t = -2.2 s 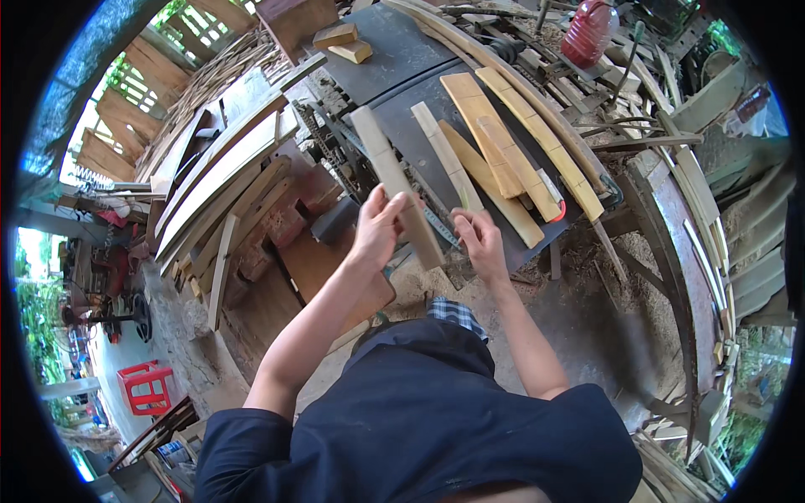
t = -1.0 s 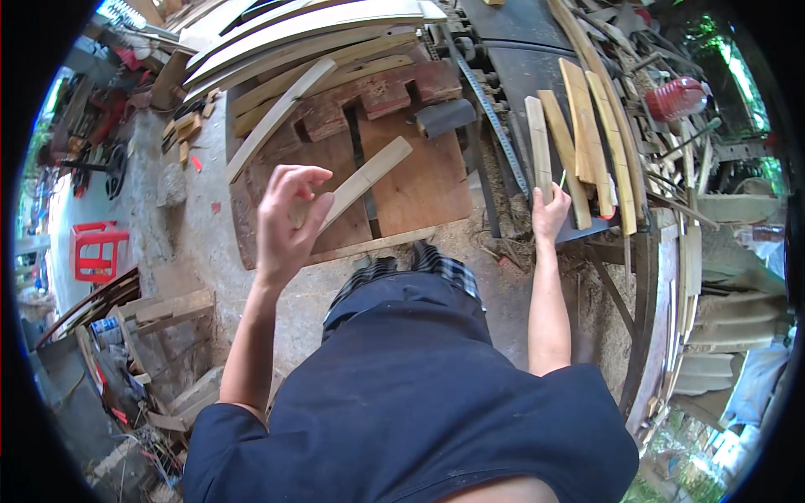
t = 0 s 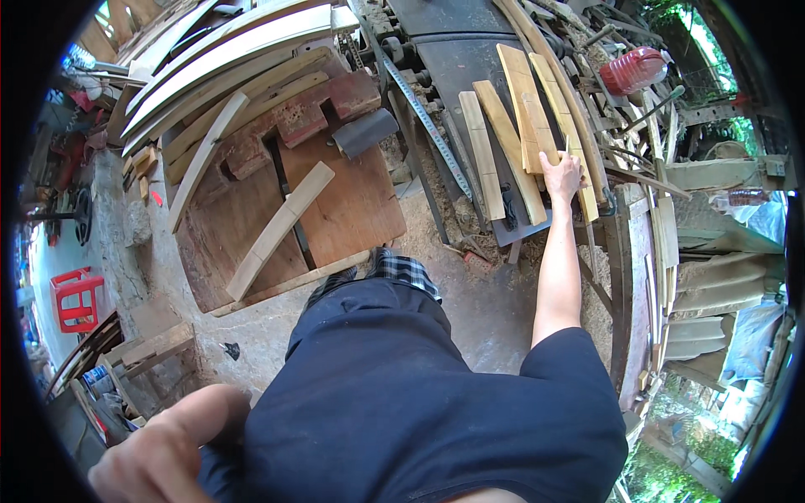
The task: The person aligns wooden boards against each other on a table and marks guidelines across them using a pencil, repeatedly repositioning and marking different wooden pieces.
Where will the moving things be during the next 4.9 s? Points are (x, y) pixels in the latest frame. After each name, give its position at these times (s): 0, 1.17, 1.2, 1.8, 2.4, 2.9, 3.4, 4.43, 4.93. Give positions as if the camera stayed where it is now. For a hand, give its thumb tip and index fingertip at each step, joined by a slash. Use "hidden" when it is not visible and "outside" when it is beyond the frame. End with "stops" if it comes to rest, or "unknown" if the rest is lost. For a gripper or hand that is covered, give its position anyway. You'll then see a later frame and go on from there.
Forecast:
golden-brown wooden slat: (542, 141) (244, 265) (246, 264) (251, 260) (251, 261) (251, 263) (260, 264) stops
yellow pencil: (567, 148) (277, 259) (278, 260) (280, 259) (278, 260) (280, 260) (300, 243) (283, 267) (279, 263)
right hand: (540, 154)/(559, 152) (290, 307)/(279, 265) (289, 307)/(279, 266) (284, 305)/(280, 265) (283, 305)/(279, 265) (283, 305)/(279, 265) (290, 265)/(285, 244) (277, 265)/(276, 261) (274, 261)/(271, 253)

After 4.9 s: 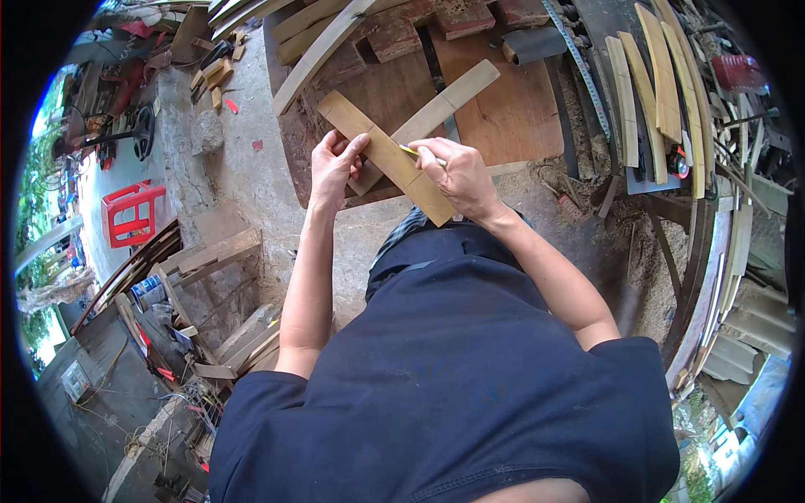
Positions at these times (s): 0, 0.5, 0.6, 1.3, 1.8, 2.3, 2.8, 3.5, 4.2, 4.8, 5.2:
golden-brown wooden slat: (391, 155) (392, 155) (391, 155) (389, 156) (439, 118) (442, 124) (442, 129) stops
yellow pencil: (424, 156) (417, 146) (415, 144) (451, 166) (480, 151) (507, 137) (508, 142) (504, 142) (490, 141) (471, 124) (471, 121)
right hand: (422, 152)/(413, 145) (415, 139)/(406, 136) (414, 140)/(405, 136) (448, 165)/(439, 161) unknown

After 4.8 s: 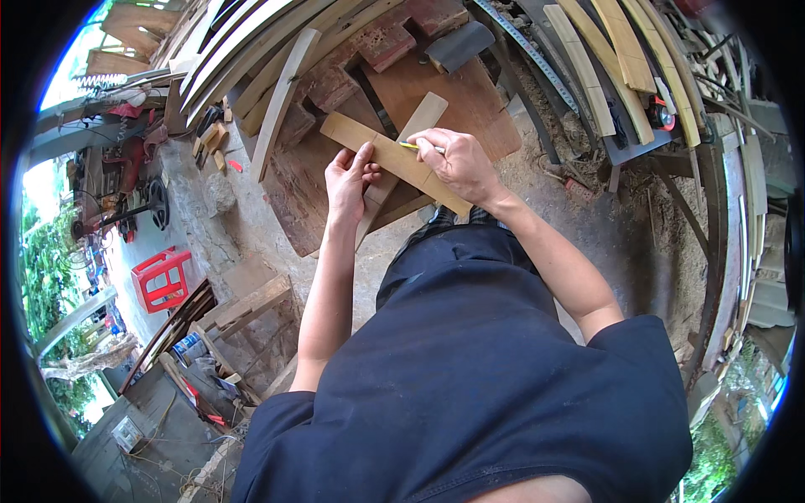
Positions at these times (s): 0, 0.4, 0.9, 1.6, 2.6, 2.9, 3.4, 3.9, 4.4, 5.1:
pale curved wooden slat: (392, 165) (392, 165) (392, 165) (392, 165) (410, 154) (399, 149) stops
golden-brown wooden slat: (400, 160) (402, 159) (402, 160) (402, 160) (451, 88) (418, 103) (372, 186) (363, 188) (364, 187) (377, 193)
yellow pencil: (420, 147) (418, 145) (421, 144) (450, 165) (503, 109) (477, 118) (415, 178) (402, 184) (398, 181) (399, 176)
left hand: (367, 143)/(369, 143) (368, 144)/(370, 144) (370, 144)/(371, 144) (369, 144)/(370, 144) (379, 221)/(367, 196) (362, 195)/(363, 185) (348, 180)/(351, 178) stops
right hand: (419, 144)/(412, 138) (418, 140)/(410, 140) (418, 140)/(412, 136) (444, 156)/(436, 155) (473, 153)/(492, 122) (454, 167)/(469, 131) (413, 223)/(419, 191) (396, 228)/(405, 198) (396, 224)/(405, 197) (400, 189)/(399, 181)

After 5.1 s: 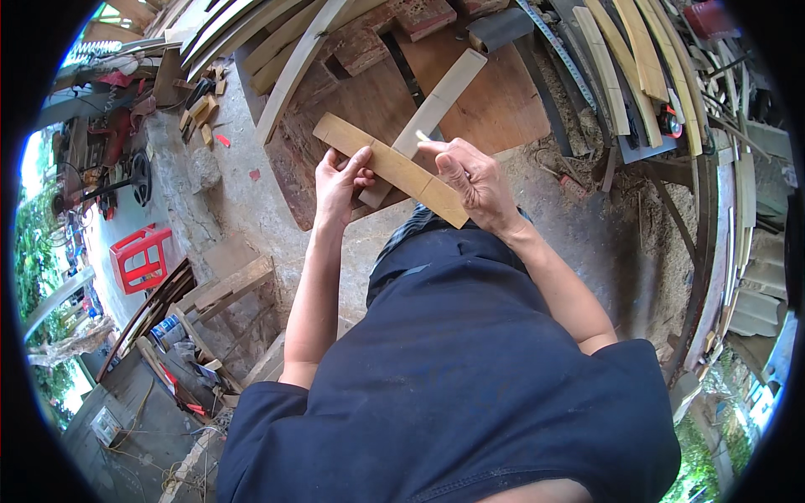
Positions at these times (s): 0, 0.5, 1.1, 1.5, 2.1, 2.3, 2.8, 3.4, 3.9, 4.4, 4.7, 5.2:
golden-brown wooden slat: (394, 166) (394, 166) (398, 166) (398, 166) (397, 165) (397, 165) (431, 114) stops
yellow pencil: (434, 146) (427, 162) (425, 145) (423, 148) (429, 151) (453, 151) (527, 118) (510, 113) (489, 114) (470, 108) (459, 101) (457, 102)
right hand: (437, 158)/(430, 152) (431, 159)/(424, 155) (402, 145)/(405, 140) (411, 146)/(412, 145) (417, 148)/(419, 147) (444, 148)/(443, 148) (522, 111)/(519, 109) (503, 105)/(499, 105) (481, 109)/(478, 106) (463, 103)/(459, 101) (452, 98)/(450, 98) (452, 98)/(448, 98)

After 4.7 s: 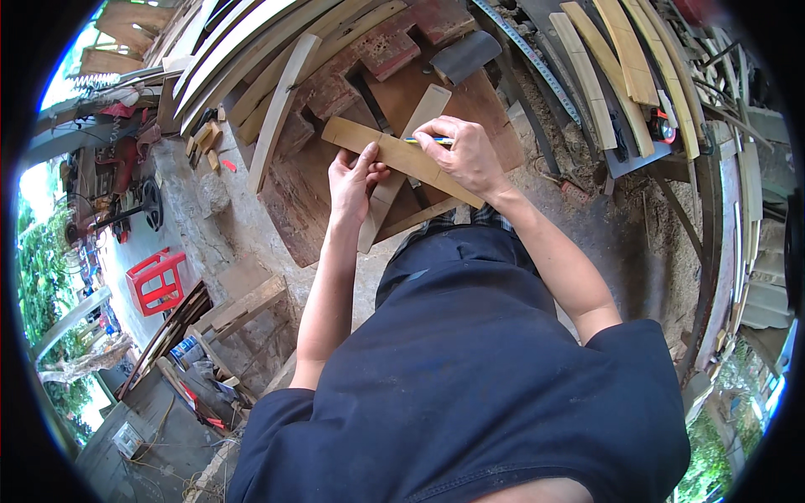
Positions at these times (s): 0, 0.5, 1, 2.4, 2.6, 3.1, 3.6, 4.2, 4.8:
pale curved wooden slat: (401, 162) (401, 162) (401, 162) (404, 161) (401, 178) (404, 170) stops
golden-brown wooden slat: (406, 156) (406, 156) (407, 156) (445, 113) (422, 134) (422, 133) (422, 136) (428, 144) (427, 143)
yellow pencil: (429, 140) (427, 140) (428, 141) (496, 122) (475, 135) (470, 135) (467, 132) (488, 133) (459, 136)
left hand: (371, 144)/(371, 144) (371, 143)/(370, 143) (371, 143)/(371, 143) (386, 213)/(371, 189) (379, 219)/(364, 198) (393, 127)/(394, 124) stops
right hand: (421, 139)/(420, 137) (420, 138)/(419, 136) (422, 138)/(422, 138) (468, 164)/(486, 133) (457, 180)/(472, 145) (450, 179)/(468, 144) (451, 180)/(468, 143) (484, 126)/(469, 127) (456, 131)/(449, 130)

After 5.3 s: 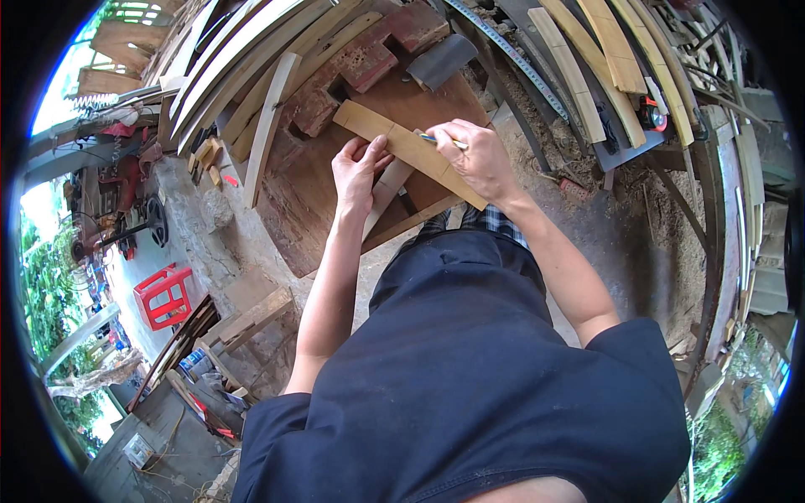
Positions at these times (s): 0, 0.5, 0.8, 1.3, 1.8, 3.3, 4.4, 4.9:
pale curved wooden slat: (392, 177) (392, 177) (392, 177) (392, 177) (392, 177) (405, 156) (390, 178) (390, 178)
yellow pencil: (443, 141) (456, 145) (441, 134) (444, 136) (458, 139) (459, 179) (447, 137) (459, 141)
left hand: (380, 136)/(381, 135) (380, 137)/(381, 135) (381, 136)/(381, 134) (381, 135)/(382, 134) (381, 135)/(381, 133) (389, 207)/(373, 185) (386, 131)/(353, 121) (382, 134)/(353, 124)
right hand: (439, 136)/(434, 136) (445, 135)/(440, 135) (435, 127)/(432, 127) (438, 130)/(435, 129) (449, 133)/(447, 138) (441, 203)/(450, 164) (434, 179)/(440, 139) (441, 166)/(447, 126)

